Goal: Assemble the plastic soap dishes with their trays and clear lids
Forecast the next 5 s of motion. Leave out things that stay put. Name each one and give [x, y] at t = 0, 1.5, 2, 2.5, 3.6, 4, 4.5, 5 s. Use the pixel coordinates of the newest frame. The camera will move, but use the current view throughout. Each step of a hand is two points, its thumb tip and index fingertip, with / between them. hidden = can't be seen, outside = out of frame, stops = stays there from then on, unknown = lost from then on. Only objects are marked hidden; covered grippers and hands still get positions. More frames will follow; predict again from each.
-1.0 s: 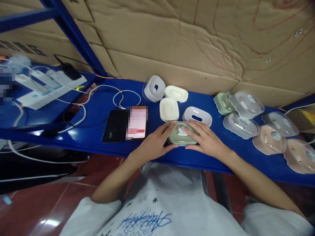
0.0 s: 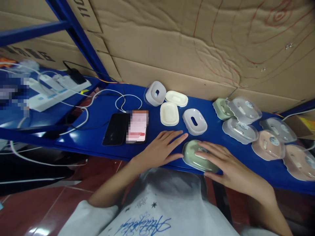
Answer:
green soap dish body: [200, 157] [210, 114] stops
clear lid with sticker: [200, 154] [211, 109] stops
lavender soap dish body: [195, 121] [184, 125] [182, 123] [182, 124] [184, 122] [184, 122] [187, 125] [187, 125]
lavender soap dish body: [156, 93] [156, 93] [171, 103] [178, 103] stops
clear lid with sticker: hidden hidden [154, 93] [154, 95] [188, 108] [186, 116] [188, 122] [188, 122]
left hand: [182, 157]/[188, 136] [177, 120]/[180, 113] [162, 105]/[167, 105] [153, 105]/[157, 100] [178, 104]/[179, 100] [178, 108]/[181, 103] [183, 123]/[187, 114] [184, 127]/[187, 113]
right hand: [206, 169]/[196, 152] [190, 136]/[182, 131] [192, 135]/[185, 129] [191, 136]/[185, 129] [190, 135]/[199, 112] [197, 127]/[193, 117] [191, 133]/[190, 118] [190, 136]/[190, 120]

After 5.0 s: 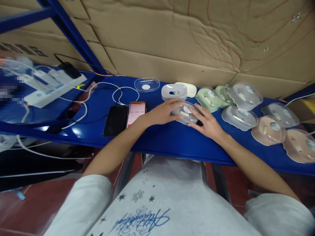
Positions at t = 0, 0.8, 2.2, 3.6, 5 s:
lavender soap dish body: [185, 114] [216, 93] [193, 114] [214, 92] [214, 92]
lavender soap dish body: [174, 92] [163, 99] [159, 97] [191, 107] [183, 109]
cream soap dish tray: [189, 90] [189, 90] [189, 90] [188, 121] hidden
clear lid with sticker: [186, 111] [218, 89] [194, 110] [215, 89] [215, 89]
clear lid with sticker: [147, 85] [147, 85] [147, 85] [147, 85] [155, 92]
left hand: [182, 116]/[185, 102] [179, 96]/[176, 89] [183, 119]/[193, 106] [177, 119]/[179, 117] [155, 97]/[156, 97]
right hand: [189, 125]/[188, 109] [213, 106]/[225, 86] [198, 124]/[199, 105] [197, 116]/[195, 111] [190, 123]/[186, 114]

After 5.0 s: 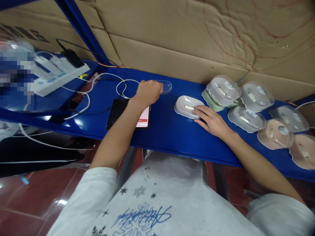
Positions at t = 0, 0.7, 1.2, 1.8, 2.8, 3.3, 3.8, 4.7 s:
lavender soap dish body: [223, 91] [223, 91] [223, 91] [223, 91] [223, 91] [223, 91] [223, 91] [197, 88]
lavender soap dish body: [190, 107] [196, 110] [193, 106] [192, 106] [187, 109] [182, 102] [184, 104] [179, 104]
clear lid with sticker: [225, 87] [225, 87] [225, 87] [225, 87] [225, 87] [225, 87] [225, 87] [198, 81]
clear lid with sticker: [161, 87] [198, 103] [195, 100] [193, 102] [188, 106] [184, 98] [186, 99] [172, 88]
left hand: [161, 92]/[162, 93] [196, 106]/[201, 93] [185, 108]/[190, 95] [181, 110]/[187, 98] [185, 116]/[186, 99] [179, 110]/[181, 92] [186, 109]/[188, 93] [176, 97]/[175, 87]
right hand: [195, 122]/[191, 112] [201, 117]/[208, 99] [201, 114]/[203, 98] [198, 116]/[200, 99] [200, 117]/[201, 97] [192, 111]/[193, 89] [188, 110]/[186, 96] [197, 89]/[199, 76]

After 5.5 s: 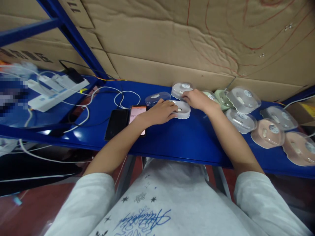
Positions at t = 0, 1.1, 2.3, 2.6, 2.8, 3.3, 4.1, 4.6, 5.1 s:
green soap dish body: [211, 98] [211, 98] [211, 98] [206, 101] [205, 103] [203, 102] [201, 106] stops
clear lid with sticker: [211, 96] [211, 96] [211, 96] [208, 95] [207, 94] [205, 94] [202, 93] hidden hidden
lavender soap dish body: [180, 109] [160, 93] [153, 92] stops
cream soap dish tray: hidden [183, 104] [181, 105] [183, 106] [183, 106] [182, 106] [182, 112] stops
cream soap dish tray: hidden [175, 121] [160, 89] [152, 85] stops
clear lid with sticker: [245, 98] [245, 98] [245, 98] [245, 98] [245, 98] [245, 98] [238, 90] [201, 91] [200, 93]
left hand: [176, 115]/[176, 113] [159, 98]/[160, 96] [162, 98]/[166, 92] [175, 118]/[181, 111] [175, 118]/[178, 114] [171, 116]/[171, 109] [178, 115]/[177, 109] [180, 116]/[183, 108] [180, 120]/[188, 109]
right hand: [185, 99]/[181, 99] [186, 97]/[180, 94] [184, 106]/[182, 106] unknown

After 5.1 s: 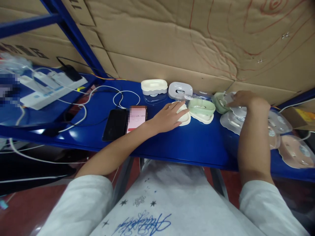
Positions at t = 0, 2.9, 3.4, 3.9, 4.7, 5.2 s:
lavender soap dish body: [237, 105] [182, 89] stops
green soap dish body: [221, 102] [220, 101] [208, 96] stops
grey soap dish body: hidden hidden [247, 109] [248, 109] [237, 104] [227, 99]
right hand: [228, 104]/[233, 98] [220, 103]/[218, 98] [229, 87]/[224, 85] [245, 104]/[252, 99] unknown

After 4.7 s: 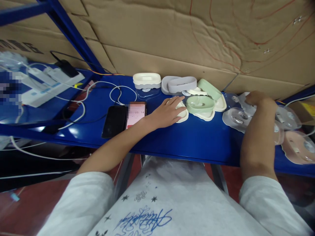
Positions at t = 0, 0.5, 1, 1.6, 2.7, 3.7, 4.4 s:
cream soap dish tray: [181, 111] [181, 111] [176, 109] [169, 112] [169, 112] [169, 112] [179, 109]
grey soap dish body: [240, 98] [230, 93] [223, 93] stops
lavender soap dish body: [235, 120] [235, 120] [223, 124] [210, 128] [236, 98] [247, 98] [247, 98]
clear lid with sticker: [237, 117] [237, 117] [227, 114] [216, 112] [221, 118] [213, 121] [198, 73]
cream soap dish tray: hidden hidden hidden hidden [206, 131] [157, 77] [154, 75]
left hand: [179, 117]/[185, 110] [179, 117]/[185, 109] [183, 118]/[189, 113] [196, 141]/[204, 134] [196, 136]/[195, 135] [163, 92]/[167, 83] [172, 119]/[171, 118]

